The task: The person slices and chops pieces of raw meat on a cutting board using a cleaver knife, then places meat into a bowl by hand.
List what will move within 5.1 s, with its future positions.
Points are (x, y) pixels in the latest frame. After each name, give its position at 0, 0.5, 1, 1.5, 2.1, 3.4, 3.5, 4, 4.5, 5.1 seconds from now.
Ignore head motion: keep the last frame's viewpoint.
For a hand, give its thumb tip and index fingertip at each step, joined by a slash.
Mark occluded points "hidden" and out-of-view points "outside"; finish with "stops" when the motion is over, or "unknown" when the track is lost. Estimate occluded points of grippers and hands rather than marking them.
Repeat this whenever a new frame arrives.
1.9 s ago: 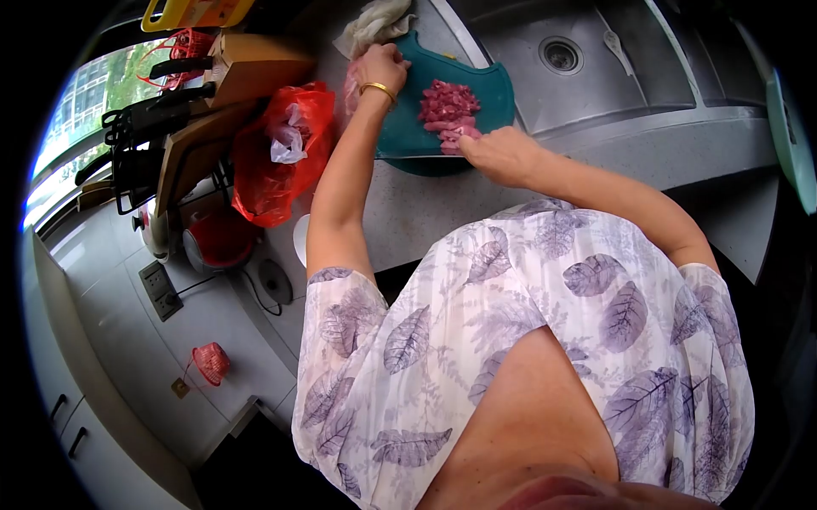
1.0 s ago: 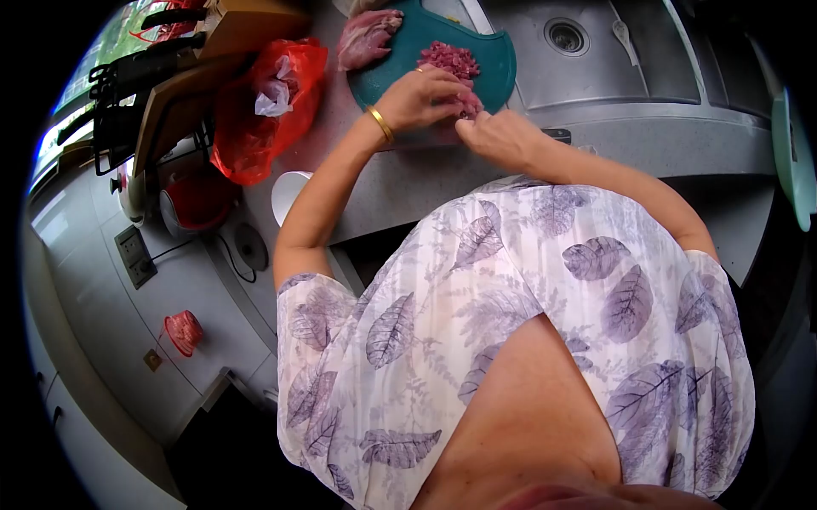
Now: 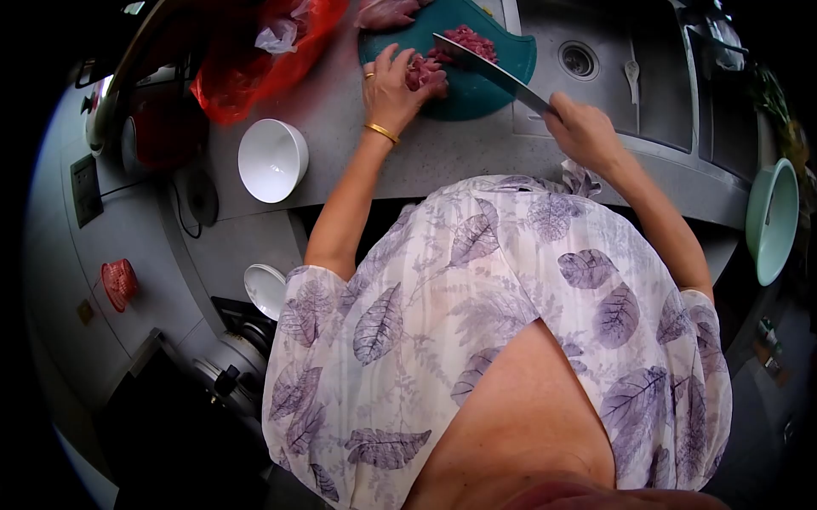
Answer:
steel cleaver with black handle: (492, 71) (466, 72) (449, 82) (436, 55) (419, 62) (439, 73) (438, 82) (385, 61) (430, 78) (393, 64)
bunch of raw meat strips: (426, 75) (433, 81) (433, 85) (440, 85) (429, 87) (425, 93) (427, 93) (427, 96) (430, 98) (436, 95)
left hand: (435, 83)/(411, 51) (450, 85)/(423, 66) (445, 82)/(437, 79) (443, 78)/(430, 70) (444, 86)/(435, 80) (436, 90)/(420, 85) (435, 93)/(422, 88) (436, 91)/(428, 84) (440, 91)/(429, 90) (445, 96)/(430, 86)
right hand: (548, 114)/(556, 110) (527, 111)/(535, 106) (521, 119)/(521, 114) (499, 86)/(503, 79) (483, 86)/(487, 80) (510, 99)/(515, 94) (510, 107)/(516, 101) (441, 80)/(448, 72) (500, 107)/(504, 97) (450, 86)/(460, 75)

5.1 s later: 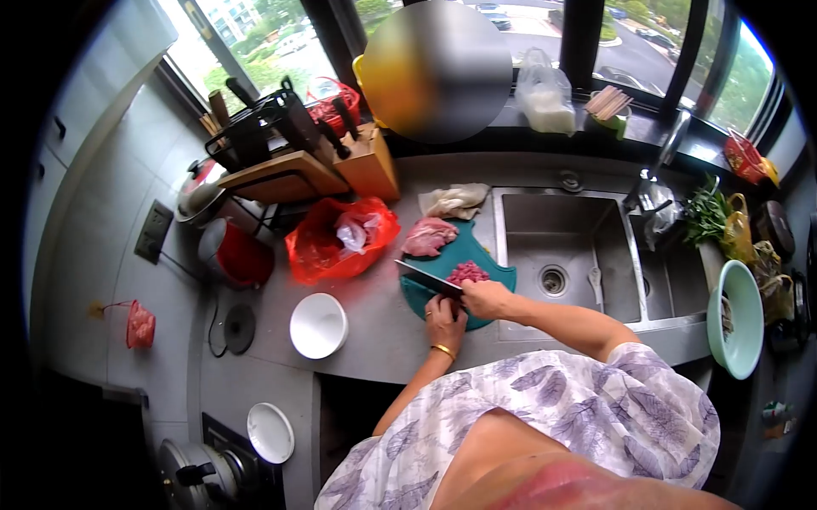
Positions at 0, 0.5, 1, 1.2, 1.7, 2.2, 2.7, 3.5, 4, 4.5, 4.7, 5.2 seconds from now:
steel cleaver with black handle: (430, 280) (443, 294) (450, 286) (455, 279) (454, 294) (420, 282) (445, 300) (431, 297) (415, 297) (442, 303) (414, 297) (437, 309)
bunch of raw meat strips: (454, 307) (449, 312) (445, 305) (440, 296) (446, 303) (448, 304) (441, 310) (441, 312) hidden hidden hidden (439, 316)
left hand: (460, 309)/(451, 300) (454, 312)/(447, 309) (444, 310)/(441, 307) (442, 293)/(439, 293) (451, 303)/(444, 300) (453, 305)/(451, 299) (447, 309)/(441, 308) (444, 315)/(438, 312) (456, 319)/(455, 317) (447, 316)/(447, 313) (448, 321)/(448, 320) (444, 318)/(443, 314)
right hand: (464, 300)/(471, 293) (482, 312)/(487, 305) (488, 302)/(493, 296) (488, 299)/(495, 294) (493, 309)/(502, 305) (455, 298)/(461, 294) (485, 313)/(493, 306) (472, 309)/(479, 301) (455, 309)/(456, 299) (478, 314)/(487, 307) (450, 310)/(448, 301) (476, 317)/(483, 309)

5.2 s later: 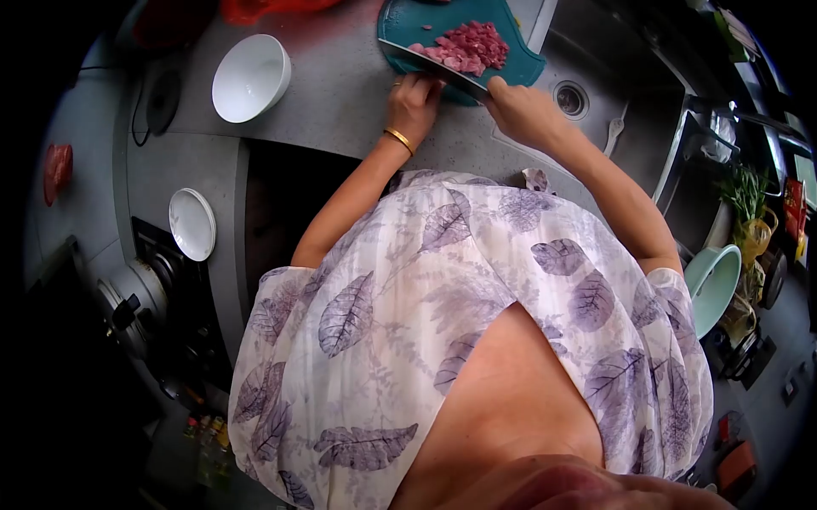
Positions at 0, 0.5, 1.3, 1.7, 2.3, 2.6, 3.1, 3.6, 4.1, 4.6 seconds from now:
steel cleaver with black handle: (434, 70) (412, 48) (446, 47) (445, 55) (428, 43) (436, 58) (421, 35) (426, 62) (468, 25) (458, 8)
bunch of raw meat strips: (431, 80) (433, 74) (437, 64) (436, 68) (427, 67) (426, 72) (426, 73) hidden hidden hidden
left hand: (437, 85)/(438, 80) (435, 83)/(437, 77) (441, 68)/(436, 62) (440, 69)/(443, 66) (426, 69)/(420, 63) (430, 73)/(430, 70) (427, 75)/(421, 74) (428, 79)/(429, 75) (421, 43)/(419, 40) (400, 63)/(404, 61)
right hand: (486, 101)/(499, 94) (464, 76)/(472, 71) (497, 83)/(510, 80) (496, 88)/(508, 85) (478, 77)/(490, 72) (490, 92)/(499, 88) (464, 68)/(474, 63) (480, 101)/(487, 96) (506, 74)/(519, 74) (497, 50)/(513, 50)

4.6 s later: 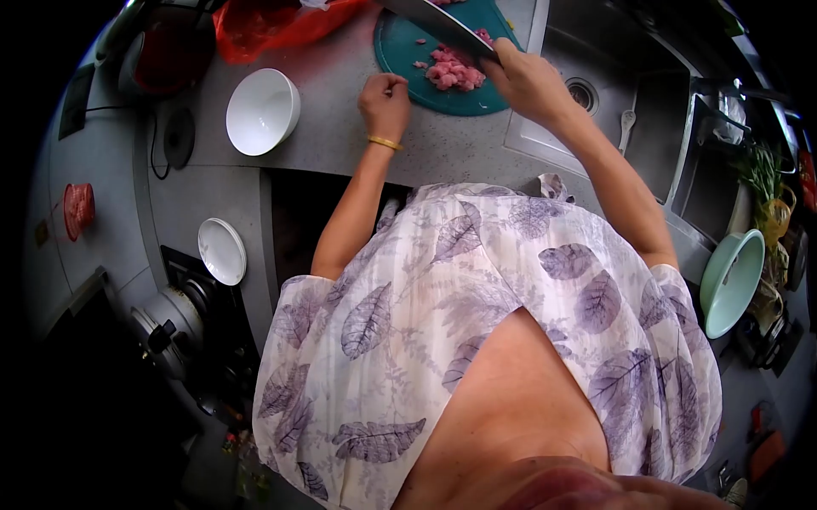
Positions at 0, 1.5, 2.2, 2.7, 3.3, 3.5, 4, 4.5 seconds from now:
steel cleaver with black handle: (440, 25) (428, 50) (438, 52) (459, 32) (517, 57) (487, 42) (448, 23) (436, 29)
pile of diced raw meat: (457, 66) (457, 66) (457, 66) (457, 66) (474, 73) (470, 74) (449, 74) (449, 74)
left hand: (398, 85)/(402, 82) (385, 109)/(389, 107) (388, 114)/(394, 112) (395, 64)/(398, 66) (487, 34)/(474, 34) (466, 45)/(458, 43) (404, 82)/(405, 74) (418, 99)/(404, 85)
right hand: (485, 62)/(502, 59) (478, 81)/(491, 73) (483, 89)/(495, 86) (497, 78)/(513, 77) (524, 94)/(527, 104) (511, 93)/(520, 96) (494, 71)/(510, 64) (483, 68)/(497, 65)

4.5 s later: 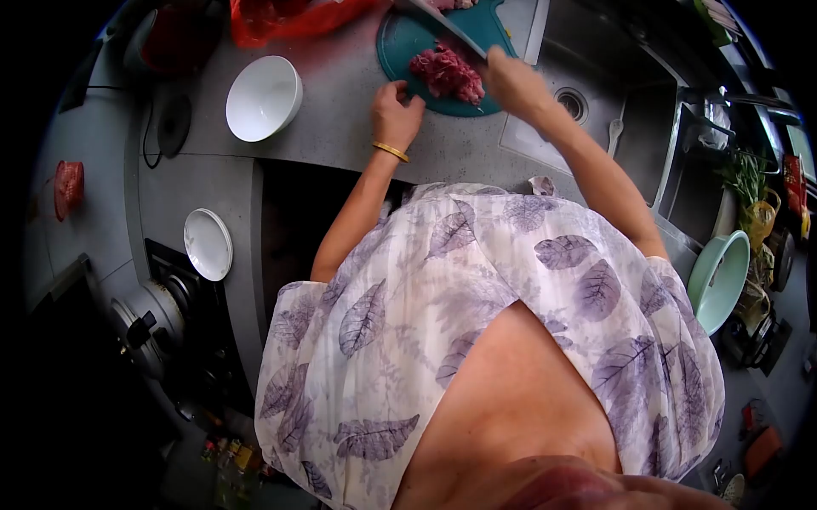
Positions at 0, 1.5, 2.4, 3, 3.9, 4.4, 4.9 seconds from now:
steel cleaver with black handle: (442, 28) (447, 40) (458, 21) (476, 31) (439, 35) (425, 56) (437, 36)
pile of diced raw meat: (447, 73) (447, 73) (458, 64) (441, 49) (445, 68) stops
left hand: (416, 96)/(403, 82) (439, 103)/(428, 91) (466, 108)/(469, 104) (456, 89)/(468, 88) (398, 95)/(400, 90) (394, 105)/(396, 100) (408, 103)/(409, 98)
right hand: (484, 68)/(497, 66) (488, 79)/(500, 75) (505, 49)/(513, 45) (514, 65)/(524, 62) (482, 69)/(495, 66) (471, 86)/(485, 80) (487, 74)/(502, 68)

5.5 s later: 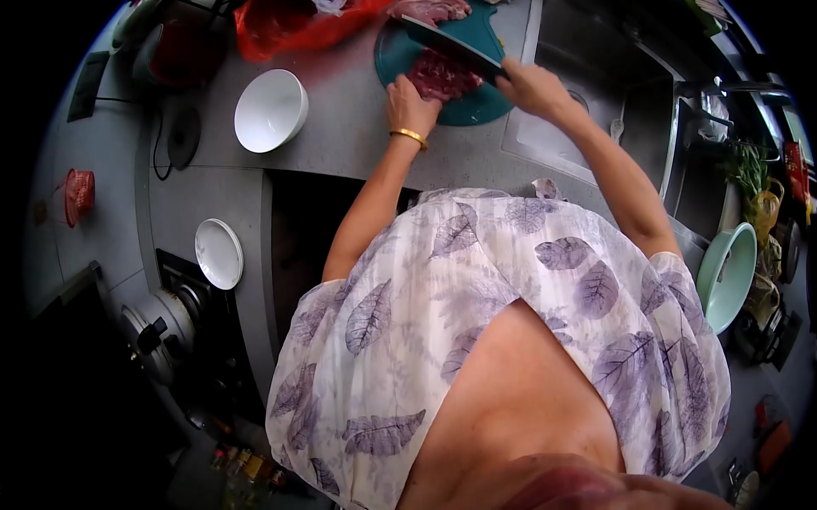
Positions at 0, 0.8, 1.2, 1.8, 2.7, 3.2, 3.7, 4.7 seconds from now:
steel cleaver with black handle: (453, 48) (437, 40) (421, 67) (417, 78) (420, 61) (422, 52) (429, 60) (520, 73)
left hand: (436, 98)/(409, 79) (406, 79)/(404, 82) (394, 104)/(394, 107) (389, 108)/(392, 111) (389, 107)/(391, 111) (386, 107)/(389, 109) (389, 108)/(392, 110) (401, 75)/(394, 72)
right hand: (500, 79)/(512, 73) (480, 82)/(491, 75) (466, 97)/(479, 89) (461, 110)/(474, 103) (465, 100)/(479, 95) (470, 87)/(484, 81) (470, 92)/(485, 86) (539, 114)/(542, 127)

